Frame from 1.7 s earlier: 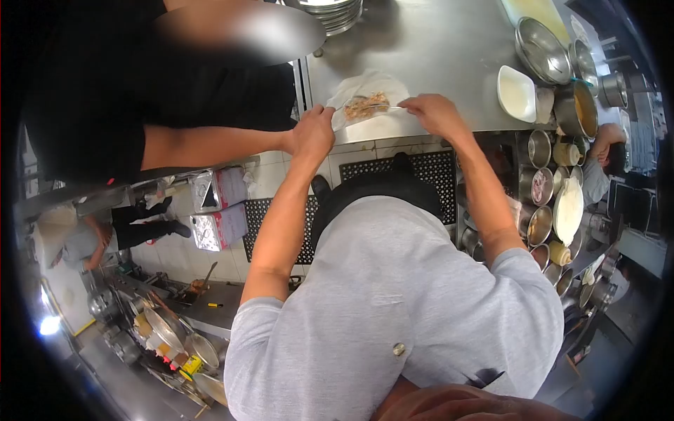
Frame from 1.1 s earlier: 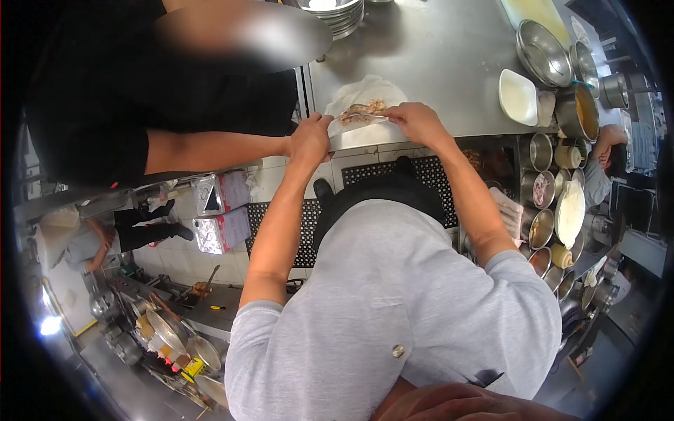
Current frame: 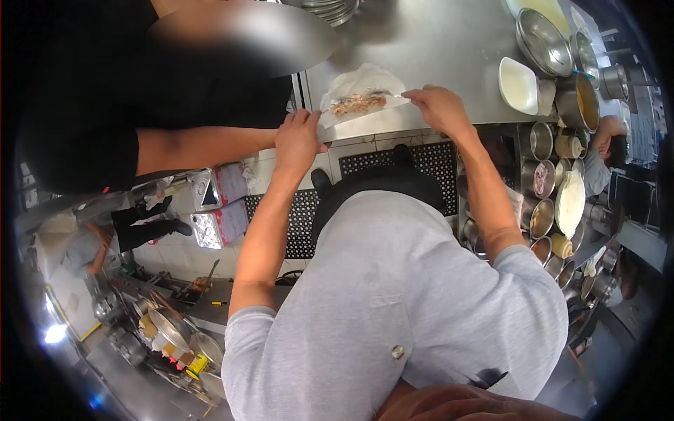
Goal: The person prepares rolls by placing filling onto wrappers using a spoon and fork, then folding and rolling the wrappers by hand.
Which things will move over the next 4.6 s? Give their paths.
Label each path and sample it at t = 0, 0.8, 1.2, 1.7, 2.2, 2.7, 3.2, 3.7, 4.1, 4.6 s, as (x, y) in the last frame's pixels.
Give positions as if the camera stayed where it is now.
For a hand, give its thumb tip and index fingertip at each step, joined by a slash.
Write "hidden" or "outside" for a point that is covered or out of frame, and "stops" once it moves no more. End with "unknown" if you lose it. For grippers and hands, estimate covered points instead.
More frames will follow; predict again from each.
metal spoon: (396, 96) (385, 100) (403, 97) (413, 101) (415, 105) (367, 116) (415, 127) (422, 112) stops
metal fork: (327, 109) (325, 115) (320, 113) (332, 103) (360, 96) (364, 110) (419, 123) (424, 101) (423, 96) (425, 96)
left hand: (321, 146)/(314, 115) (315, 141)/(312, 120) (313, 146)/(309, 122) (323, 144)/(323, 112) (345, 109)/(350, 99) (364, 122)/(367, 122) (418, 129)/(413, 131) (425, 107)/(423, 111) (428, 111)/(424, 114) (430, 111)/(427, 114)
right hand: (419, 100)/(409, 96) (416, 103)/(399, 97) (425, 103)/(416, 98) (435, 109)/(427, 104) (435, 113)/(429, 108) (414, 127)/(406, 115) (423, 181)/(420, 178) (446, 86)/(445, 81) (449, 75)/(450, 72) (454, 78)/(457, 74)

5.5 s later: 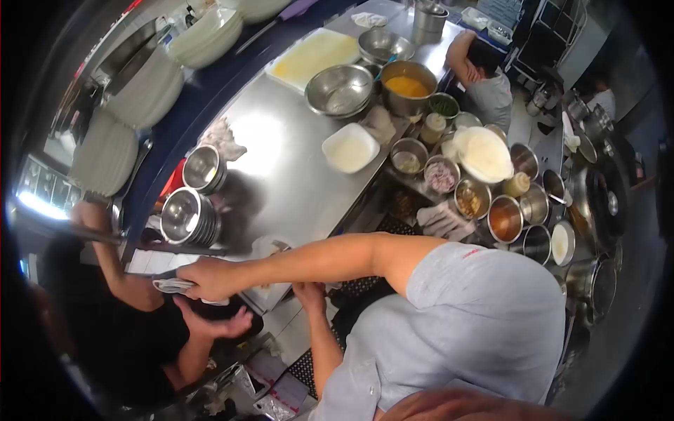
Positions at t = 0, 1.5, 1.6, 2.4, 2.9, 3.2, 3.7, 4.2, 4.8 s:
metal spoon: hidden (270, 263) (269, 263) (272, 251) (283, 257) (283, 249) (285, 233) (281, 241) (282, 241)
metal fork: hidden (259, 293) (259, 295) (258, 296) (258, 283) (257, 279) (259, 283) (259, 286) (266, 275)
left hand: (303, 274)/(310, 277) (264, 309)/(263, 302) (263, 313)/(262, 307) (262, 311)/(260, 304) (256, 296)/(258, 291) (257, 293)/(259, 288) (258, 295)/(259, 290) (258, 300)/(259, 294) (265, 288)/(266, 281)
right hand: (189, 300)/(190, 291) (278, 253)/(271, 258) (278, 255)/(270, 260) (285, 240)/(277, 246) (295, 249)/(289, 252) (298, 243)/(292, 246) (300, 227)/(291, 232) (296, 229)/(287, 237) (298, 226)/(289, 230)

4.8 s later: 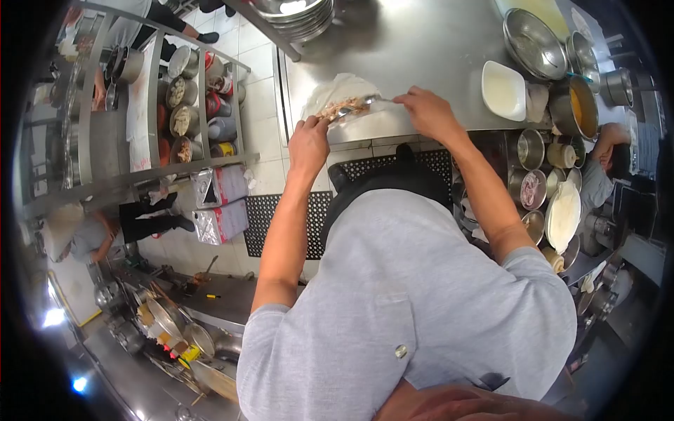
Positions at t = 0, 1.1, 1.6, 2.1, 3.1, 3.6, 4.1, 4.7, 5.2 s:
metal spoon: (383, 101) (355, 118) (355, 100) (357, 105) (359, 111) (355, 118) (355, 117) (361, 109) (371, 94)
metal fork: (334, 117) (298, 133) (317, 134) (304, 139) (314, 133) (311, 135) (311, 132) (309, 134) (305, 133)
left hand: (320, 130)/(327, 122) (288, 151)/(291, 142) (307, 149)/(310, 140) (294, 152)/(298, 144) (303, 146)/(306, 140) (303, 150)/(305, 144) (303, 151)/(304, 141) (301, 157)/(302, 146) (296, 157)/(297, 144)
right hand: (415, 104)/(400, 98) (381, 115)/(371, 114) (379, 100)/(367, 97) (377, 107)/(364, 107) (379, 112)/(369, 110) (371, 122)/(363, 119) (369, 120)/(362, 116) (377, 115)/(367, 110) (388, 99)/(378, 97)

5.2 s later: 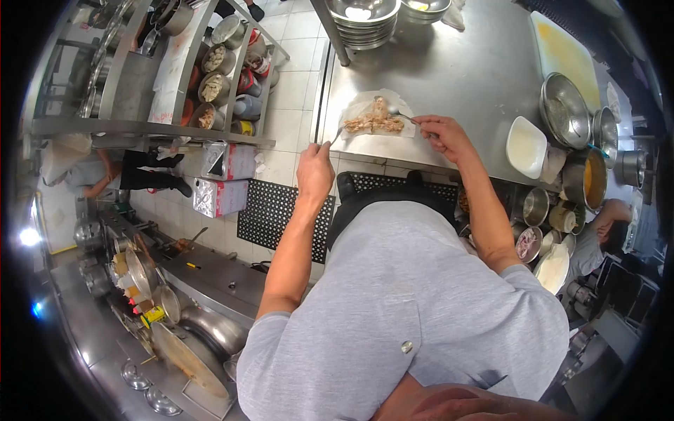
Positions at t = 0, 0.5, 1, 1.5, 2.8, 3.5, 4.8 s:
metal spoon: (409, 118) (349, 113) (146, 232) (132, 281) (420, 112) (422, 136) (418, 142)
metal fork: (337, 137) (330, 152) (224, 253) (235, 299) (335, 111) (362, 120) (374, 118)
left hand: (323, 156)/(327, 144) (334, 161)/(337, 151) (230, 258)/(227, 250) (240, 303)/(240, 298) (346, 131)/(341, 135) (344, 140)/(352, 124) (358, 121)/(370, 114)
right hand: (423, 127)/(414, 122) (374, 114)/(365, 115) (151, 230)/(151, 227) (137, 281)/(130, 282) (412, 130)/(419, 133) (438, 157)/(430, 141) (434, 152)/(425, 143)

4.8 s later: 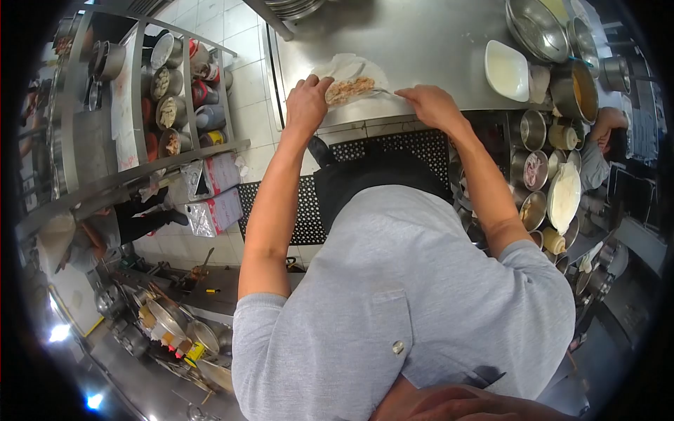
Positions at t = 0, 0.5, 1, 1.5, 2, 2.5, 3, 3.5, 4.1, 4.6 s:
metal spoon: (391, 94) (388, 87) (365, 89) (353, 94) (346, 104) (336, 106) (346, 96) (360, 91) (360, 93) (374, 91)
metal fork: (336, 83) (343, 82) (316, 93) (314, 95) (298, 103) (292, 105) (304, 101) (317, 95) (321, 93) (330, 86)
left hand: (319, 92)/(330, 80) (319, 89)/(331, 80) (292, 101)/(304, 95) (292, 99)/(303, 93) (276, 111)/(287, 103) (274, 113)/(282, 105) (283, 110)/(294, 103) (296, 102)/(307, 94) (299, 100)/(310, 94) (309, 91)/(318, 86)
right hand: (412, 100)/(399, 93) (411, 95)/(399, 88) (393, 96)/(377, 90) (380, 99)/(367, 95) (369, 108)/(357, 103) (363, 110)/(348, 107) (367, 99)/(355, 93) (384, 96)/(373, 91) (383, 97)/(370, 92) (396, 94)/(382, 90)

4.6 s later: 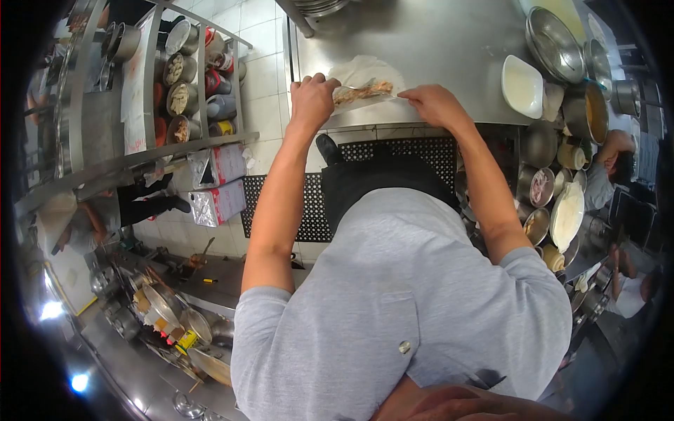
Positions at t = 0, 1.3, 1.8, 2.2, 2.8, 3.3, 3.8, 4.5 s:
metal spoon: (392, 96) (409, 78) (373, 85) (229, 198) (154, 312) hidden hidden hidden
metal fork: (348, 87) (388, 76) (366, 88) (227, 201) (155, 313) hidden hidden hidden
left hand: (326, 90)/(336, 86) (403, 91)/(404, 94) (378, 107)/(378, 107) (245, 211)/(257, 201) (291, 283)/(303, 283) (266, 281)/(269, 279) (266, 226)/(266, 222) (319, 101)/(313, 105)
right hand: (413, 100)/(399, 95) (413, 99)/(411, 96) (387, 110)/(379, 95) (256, 191)/(230, 190) (155, 307)/(155, 306) (182, 274)/(183, 272) (353, 177)/(356, 174) (399, 80)/(404, 82)

